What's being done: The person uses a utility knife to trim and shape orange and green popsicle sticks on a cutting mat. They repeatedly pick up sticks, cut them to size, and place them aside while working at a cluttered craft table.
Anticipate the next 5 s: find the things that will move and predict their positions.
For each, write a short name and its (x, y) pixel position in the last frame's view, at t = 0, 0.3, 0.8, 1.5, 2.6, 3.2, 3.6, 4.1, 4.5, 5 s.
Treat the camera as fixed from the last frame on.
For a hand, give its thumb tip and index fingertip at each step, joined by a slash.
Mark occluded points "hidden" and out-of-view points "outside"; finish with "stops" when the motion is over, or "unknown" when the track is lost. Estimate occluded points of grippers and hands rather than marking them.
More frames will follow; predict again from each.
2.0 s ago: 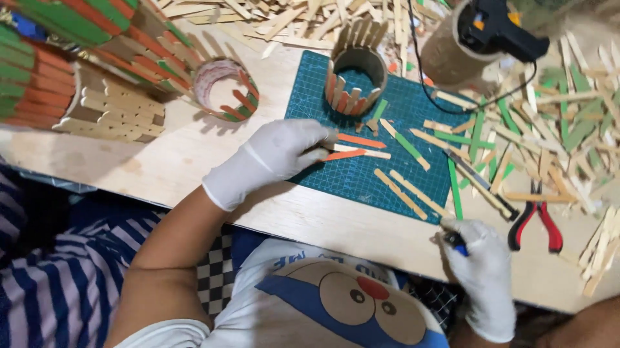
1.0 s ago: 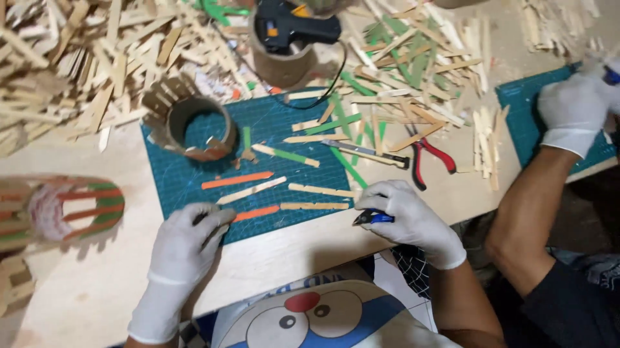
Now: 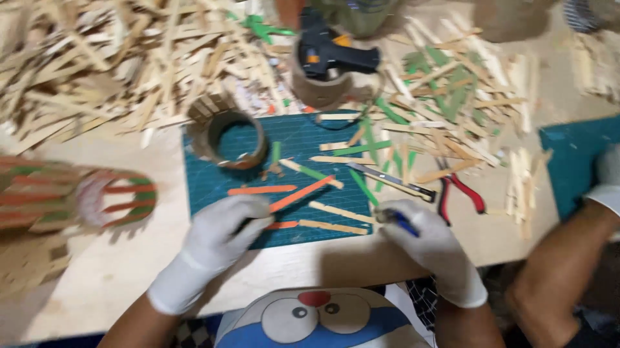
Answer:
blue-handled cutters: (397, 220) (372, 206) (354, 211) (394, 156) (424, 92) (467, 86) (442, 118) (466, 106) (484, 90) (478, 108)
pointed stick with orange face and plain back: (300, 194) (302, 199) (282, 183) (260, 196) (265, 194) (266, 195) stops
bunch of plain and green popsicle sticks: (438, 82) (438, 82) (438, 82) (438, 82) (438, 82) (436, 69) (439, 72) (439, 72) (449, 79) (447, 78)
left hand: (271, 218)/(270, 218) (273, 223)/(272, 224) (248, 205)/(245, 178) (228, 204)/(231, 190) (238, 211)/(248, 196) (236, 210)/(244, 195) stops
right hand: (381, 226)/(376, 204) (359, 214)/(346, 192) (343, 216)/(341, 193) (385, 159)/(377, 134) (405, 103)/(402, 103) (459, 83)/(456, 70) (428, 150)/(438, 115) (444, 124)/(450, 105) (466, 98)/(465, 82) (456, 134)/(479, 89)

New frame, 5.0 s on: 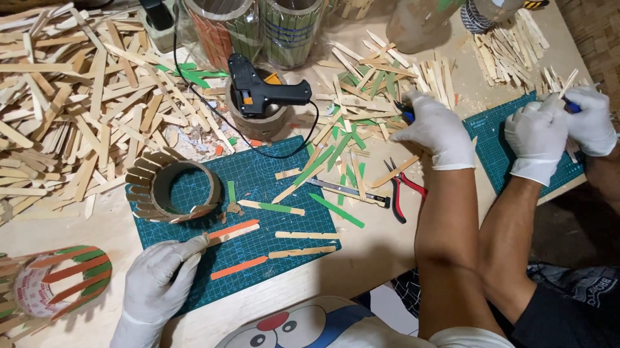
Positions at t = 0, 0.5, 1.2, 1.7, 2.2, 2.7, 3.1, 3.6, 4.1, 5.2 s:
blue-handled cutters: (407, 113) (429, 104) (427, 101) (421, 102) (436, 99) (403, 105) (415, 105) (404, 102) (397, 108) (325, 222)
pointed stick with orange face and whitish back: hidden hidden hidden hidden hidden hidden (386, 108) (381, 103) hidden (264, 206)
bunch of plain and green popsicle sticks: (375, 92) (387, 86) (399, 97) (365, 113) stops
left hand: (200, 257)/(205, 239) (196, 257)/(202, 239) (196, 256)/(200, 239) (196, 256)/(200, 237) (196, 255)/(200, 236) (194, 256)/(199, 237) (193, 258)/(197, 240) (193, 257)/(198, 238) (210, 271)/(222, 261) (230, 240)/(248, 251)
right hand: (395, 139)/(405, 96) (415, 113)/(415, 100) (412, 111)/(409, 86) (409, 117)/(412, 98) (423, 104)/(424, 102) (394, 122)/(388, 111) (404, 116)/(397, 83) (392, 119)/(389, 95) (389, 108)/(383, 96) (324, 234)/(305, 230)

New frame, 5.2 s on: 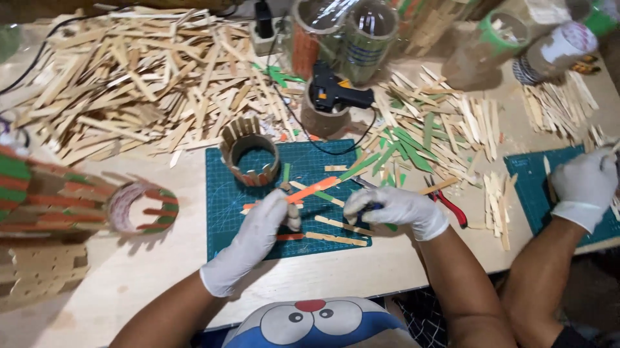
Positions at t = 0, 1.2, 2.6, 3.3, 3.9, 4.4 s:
blue-handled cutters: (366, 207) (351, 195) (367, 213) (455, 133) (497, 128) (466, 135)
pointed stick with orange face and whitish back: (312, 189) (315, 198) (283, 215) stops
bunch of plain and green popsicle sticks: (415, 130) (415, 130) (415, 130) (424, 132) (447, 131) (441, 116)
left hand: (286, 200)/(298, 214) (285, 206)/(289, 218) (216, 237)/(259, 213) (257, 221)/(278, 216) (267, 222)/(283, 216) (274, 219)/(286, 219)
right hand: (364, 218)/(347, 211) (353, 208)/(336, 194) (359, 223)/(340, 203) (430, 147)/(441, 120) (477, 134)/(481, 122) (453, 140)/(456, 122)

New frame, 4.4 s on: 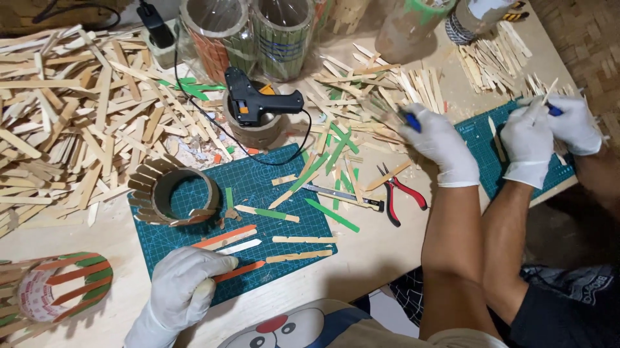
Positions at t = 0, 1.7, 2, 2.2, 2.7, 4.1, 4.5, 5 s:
blue-handled cutters: (410, 119) hidden hidden (312, 301) (268, 277) (378, 88) (263, 261) (258, 256)
orange popsicle stick: hidden hidden (151, 336) (176, 314) (238, 227) (245, 213) (247, 212) (249, 207)
bunch of plain and green popsicle sticks: (380, 104) (347, 152) stops
left hand: (211, 281)/(230, 267) outside outside outside (201, 313)/(207, 297) (165, 340)/(178, 301) (191, 294)/(193, 281) (198, 276)/(197, 270)

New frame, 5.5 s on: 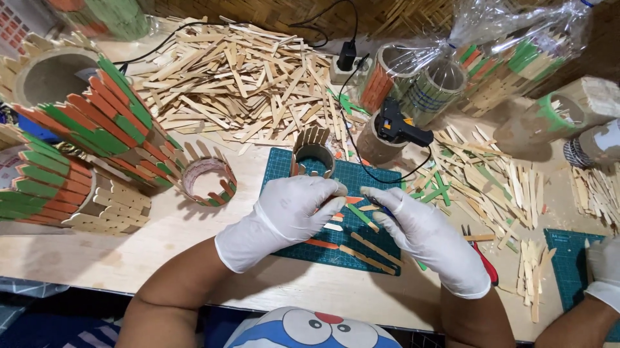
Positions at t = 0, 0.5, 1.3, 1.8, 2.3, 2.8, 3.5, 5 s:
blue-handled cutters: (382, 207) (445, 173) (371, 199) (365, 198) (369, 196) (382, 196) (400, 195) (386, 201)
orange popsicle stick: (347, 200) (342, 194) (341, 196) (345, 196) (336, 176) (355, 204) (368, 179) (362, 193)
left hand: (342, 197)/(341, 196) (336, 191)/(339, 186) (338, 194)/(340, 192) (338, 193)/(340, 192) (340, 185)/(347, 169) (350, 204)/(362, 197) (359, 177)/(370, 168) (358, 190)/(360, 189)
right hand: (374, 215)/(362, 190) (421, 181)/(432, 151) (364, 198)/(362, 190) (365, 198)/(360, 193) (378, 195)/(368, 192) (376, 201)/(364, 193) (389, 200)/(386, 185) (377, 206)/(372, 192)

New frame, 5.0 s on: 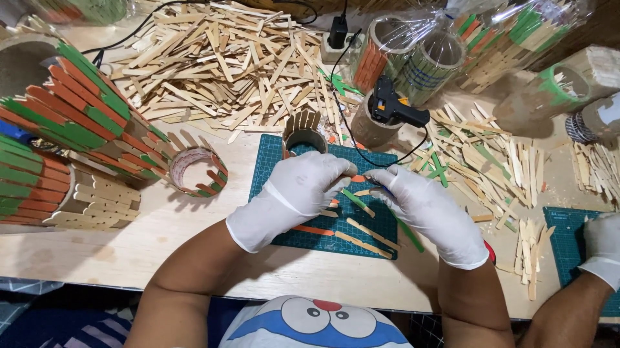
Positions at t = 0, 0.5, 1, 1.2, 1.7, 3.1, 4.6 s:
blue-handled cutters: (380, 186) (374, 182) (374, 182) (371, 181) (369, 177) (400, 154) (451, 179)
orange popsicle stick: (354, 179) (351, 177) (350, 178) (349, 177) (349, 173) (357, 165) (387, 184)
left hand: (349, 177)/(351, 175) (344, 176)/(347, 175) (341, 180)/(348, 177) (340, 179)/(346, 176) (335, 175)/(346, 166) (346, 164)/(361, 159) (369, 181)/(392, 159)
right hand: (370, 191)/(365, 177) (363, 194)/(368, 180) (364, 197)/(371, 183) (362, 194)/(372, 184) (362, 183)/(371, 176) (375, 159)/(374, 147) (417, 172)/(417, 169)

